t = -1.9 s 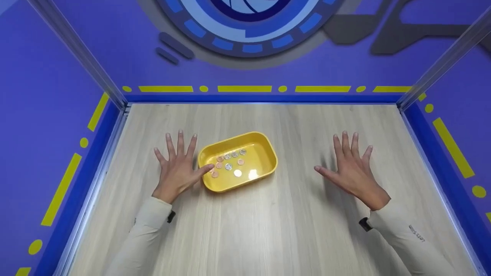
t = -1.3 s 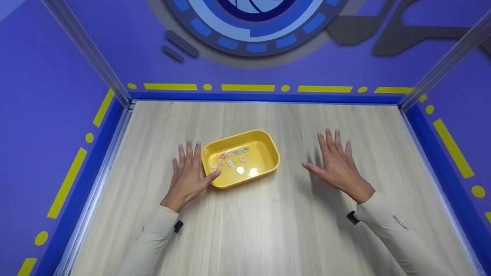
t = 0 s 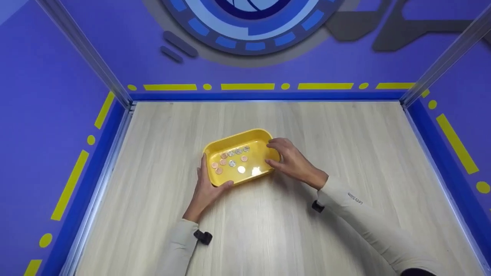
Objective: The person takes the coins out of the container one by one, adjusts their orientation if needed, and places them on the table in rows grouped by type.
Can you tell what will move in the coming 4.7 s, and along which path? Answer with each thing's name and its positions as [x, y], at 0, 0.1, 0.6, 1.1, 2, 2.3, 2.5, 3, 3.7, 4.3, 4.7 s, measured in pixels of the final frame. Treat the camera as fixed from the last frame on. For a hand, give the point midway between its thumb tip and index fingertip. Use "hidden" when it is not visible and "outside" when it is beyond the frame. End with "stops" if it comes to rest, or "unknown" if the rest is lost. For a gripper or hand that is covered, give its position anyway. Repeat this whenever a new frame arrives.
large silver coin: [242, 169] [242, 169] [242, 169] [242, 169] [242, 169] [240, 169] [242, 167] [250, 162] [260, 155] [277, 151] [286, 152]
right hand: [269, 156] [266, 157] [254, 164] [248, 168] [243, 171] [244, 171] [242, 171] [245, 165] [264, 159] [281, 155] [289, 156]

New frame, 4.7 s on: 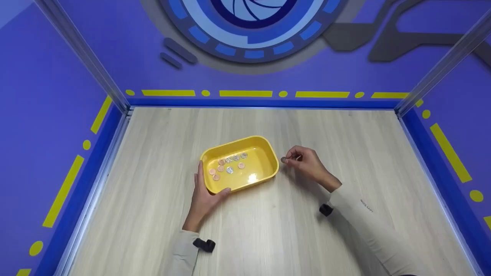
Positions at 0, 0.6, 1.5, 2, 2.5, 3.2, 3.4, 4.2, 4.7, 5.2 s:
right hand: [287, 163] [292, 167] [293, 165] [286, 155] [267, 151] [246, 165] [245, 168] [244, 168] [244, 168] [246, 165]

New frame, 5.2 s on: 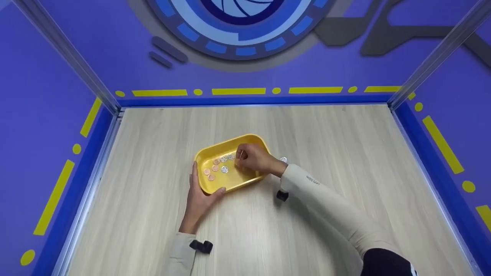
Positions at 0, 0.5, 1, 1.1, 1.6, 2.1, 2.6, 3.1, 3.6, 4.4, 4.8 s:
copper coin: [241, 160] [244, 158] [252, 159] [255, 158] [272, 157] [285, 165] stops
right hand: [241, 164] [248, 162] [255, 163] [257, 162] [275, 160] [287, 168] [288, 170] [287, 170] [287, 170] [285, 160] [275, 157]

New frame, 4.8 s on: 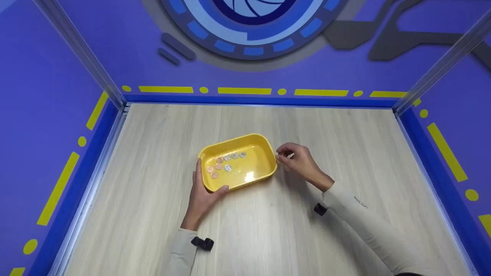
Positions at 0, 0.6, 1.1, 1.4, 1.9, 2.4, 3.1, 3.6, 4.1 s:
right hand: [279, 158] [255, 157] [242, 160] [234, 161] [226, 167] stops

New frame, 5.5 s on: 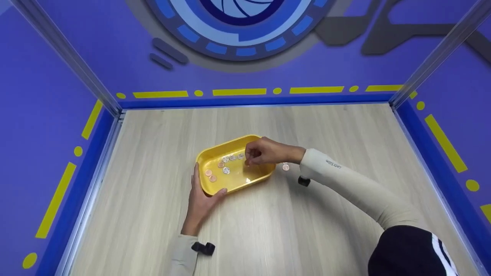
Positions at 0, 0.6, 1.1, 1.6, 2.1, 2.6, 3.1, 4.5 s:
copper coin: [248, 163] [260, 158] [275, 157] [287, 165] [291, 170] stops
right hand: [252, 165] [263, 162] [278, 160] [290, 168] [294, 173] [296, 171] [297, 170] [294, 159]

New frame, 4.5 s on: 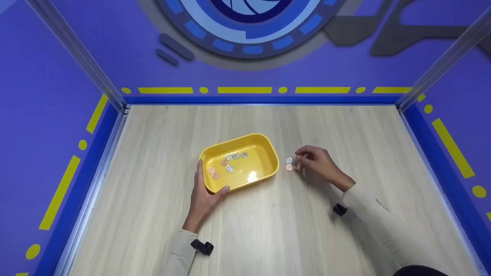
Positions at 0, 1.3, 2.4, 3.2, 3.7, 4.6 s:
right hand: [298, 160] [261, 150] [249, 158] [247, 160] [247, 164] [250, 174]

